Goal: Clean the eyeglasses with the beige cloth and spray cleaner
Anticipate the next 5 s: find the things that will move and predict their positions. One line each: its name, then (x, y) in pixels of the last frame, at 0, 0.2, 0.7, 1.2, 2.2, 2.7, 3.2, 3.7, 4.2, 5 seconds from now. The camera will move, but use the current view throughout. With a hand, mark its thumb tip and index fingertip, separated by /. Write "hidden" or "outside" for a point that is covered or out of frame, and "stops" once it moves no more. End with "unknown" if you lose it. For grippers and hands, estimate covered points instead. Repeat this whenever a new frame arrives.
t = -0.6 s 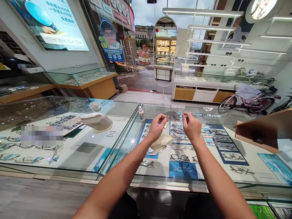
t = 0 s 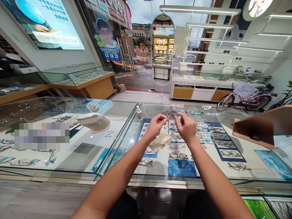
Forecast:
thin-framed eyeglasses: (172, 114) (175, 116) (176, 116) (159, 114) (168, 115) (172, 116) (174, 115) (173, 114) (166, 119) (174, 113)
small spray bottle: (139, 113) (139, 113) (139, 113) (139, 113) (139, 113) (139, 113) (139, 112) (147, 114) (155, 120) (152, 116)
left hand: (168, 119)/(167, 120) (171, 122)/(171, 123) (173, 124)/(172, 125) (161, 114)/(158, 115) (168, 119)/(165, 119) (161, 114)/(161, 112) (144, 114)/(141, 111) (141, 104)/(149, 119) (158, 113)/(162, 115) unknown
right hand: (176, 117)/(177, 115) (173, 118)/(176, 115) (178, 119)/(179, 112) (179, 116)/(180, 116) (166, 123)/(166, 115) (169, 120)/(168, 118) (173, 118)/(170, 118) (173, 119)/(169, 120) (165, 123)/(163, 127) (173, 117)/(170, 119)

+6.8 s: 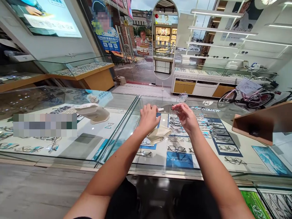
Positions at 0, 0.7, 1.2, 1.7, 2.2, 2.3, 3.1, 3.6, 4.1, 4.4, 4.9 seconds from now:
thin-framed eyeglasses: (181, 102) (180, 102) (180, 102) (183, 101) (183, 101) (183, 101) (177, 103) (179, 102) (180, 102) (182, 100) (185, 99)
beige cleaning cloth: (159, 134) (159, 134) (159, 134) (159, 134) (158, 133) (157, 131) (155, 123) (161, 121) (163, 126) (163, 126) (165, 127)
small spray bottle: (158, 110) (154, 107) (144, 106) stops
left hand: (159, 116)/(157, 112) (152, 111)/(154, 105) (147, 111)/(144, 105) (154, 108)/(151, 106) (165, 129)/(165, 128) (163, 125)/(163, 125) (166, 112)/(166, 114) (166, 111)/(165, 114) (169, 119)/(165, 123) (167, 124)/(167, 127) (166, 126)/(163, 129)

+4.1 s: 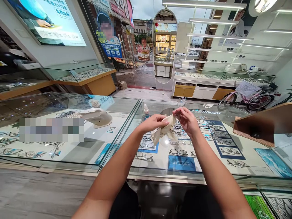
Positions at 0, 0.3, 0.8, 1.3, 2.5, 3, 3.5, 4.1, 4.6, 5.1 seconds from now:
thin-framed eyeglasses: (181, 105) (183, 104) (186, 102) (186, 102) (171, 118) (171, 122) (170, 121) (169, 123) stops
beige cleaning cloth: (166, 128) (165, 129) (167, 130) (167, 131) (159, 120) (160, 119) (163, 115) (170, 112) (170, 113) (168, 115)
left hand: (170, 122)/(167, 126) (169, 127)/(169, 130) (168, 129)/(165, 132) (168, 128)/(170, 130) (163, 111)/(161, 116) (166, 113)/(157, 112) (166, 111)/(160, 118) (168, 112)/(168, 113) (164, 109)/(168, 116) (169, 113)/(168, 116)
right hand: (181, 110)/(178, 111) (182, 109)/(179, 110) (184, 107)/(182, 109) (184, 108)/(182, 109) (173, 116)/(170, 119) (168, 122)/(168, 127) (167, 121)/(165, 125) (167, 121)/(164, 125) (169, 120)/(166, 124) (166, 122)/(164, 126)

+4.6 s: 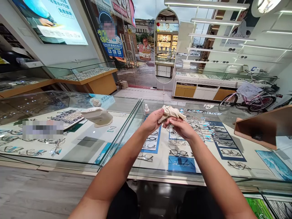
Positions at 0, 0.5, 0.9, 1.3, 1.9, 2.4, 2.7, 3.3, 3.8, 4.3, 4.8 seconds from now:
thin-framed eyeglasses: (171, 123) (169, 125) (171, 124) (169, 125) (170, 124) (167, 126) (168, 118) (169, 119) (167, 124) (168, 116) (167, 122)
beige cleaning cloth: (171, 114) (169, 116) (169, 114) (168, 116) (168, 116) (168, 116) (164, 115) (162, 130) (162, 141) (167, 125) (168, 129)
left hand: (166, 110)/(169, 117) (170, 113)/(169, 117) (169, 117)/(170, 116) (168, 111)/(168, 116) (167, 110)/(169, 116) (166, 110)/(167, 116) (161, 104)/(164, 109) (165, 115)/(164, 123) (165, 131)/(162, 134) (169, 122)/(170, 120) (174, 123)/(170, 125)
right hand: (170, 120)/(167, 124) (168, 123)/(165, 126) (170, 121)/(168, 121) (168, 123)/(166, 123) (169, 122)/(167, 123) (166, 123)/(164, 125) (172, 117)/(168, 120) (177, 126)/(177, 131) (173, 129)/(174, 130) (174, 111)/(172, 112) (171, 117)/(172, 118)

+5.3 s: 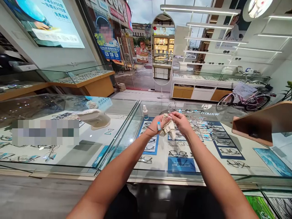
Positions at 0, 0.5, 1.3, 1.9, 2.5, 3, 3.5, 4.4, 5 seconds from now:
thin-framed eyeglasses: (166, 120) (167, 120) (170, 114) (168, 120) (168, 125) (168, 123) (167, 121) (160, 123) (159, 125)
beige cleaning cloth: (168, 127) (169, 125) (162, 116) (164, 120) (163, 125) (164, 122) (162, 122) (160, 129) (160, 125)
left hand: (173, 119)/(170, 122) (173, 123)/(170, 123) (163, 111)/(162, 112) (165, 113)/(167, 115) (168, 122)/(168, 121) (167, 116)/(166, 122) (167, 114)/(164, 121) (165, 115)/(166, 120) unknown
right hand: (170, 115)/(170, 116) (172, 115)/(172, 116) (173, 113)/(173, 116) (167, 119)/(169, 122) (167, 123)/(170, 126) (169, 121)/(170, 124) (167, 123)/(168, 125) (166, 122)/(162, 120) (162, 123)/(159, 123)

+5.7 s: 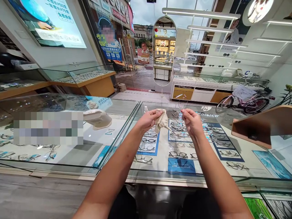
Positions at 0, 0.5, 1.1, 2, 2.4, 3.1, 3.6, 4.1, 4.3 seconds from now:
thin-framed eyeglasses: (177, 113) (176, 114) (177, 111) (177, 111) (177, 113) (183, 109) (180, 110) (179, 113) (177, 114)
beige cleaning cloth: (162, 122) (170, 125) (171, 128) (170, 126) (170, 124) (163, 117) (157, 120) (146, 125) (138, 129)
left hand: (164, 113)/(164, 113) (171, 116)/(173, 120) (174, 118)/(178, 125) (177, 120)/(176, 123) (177, 121)/(177, 124) (165, 109)/(167, 115) (160, 119)/(157, 124) (159, 120)/(158, 118) (169, 116)/(165, 102)
right hand: (181, 111)/(182, 112) (177, 115)/(176, 115) (175, 115)/(176, 117) (174, 115)/(175, 118) (175, 114)/(176, 118) (184, 110)/(183, 111) (185, 110)/(184, 112) (184, 114)/(185, 119) (181, 117)/(183, 121)

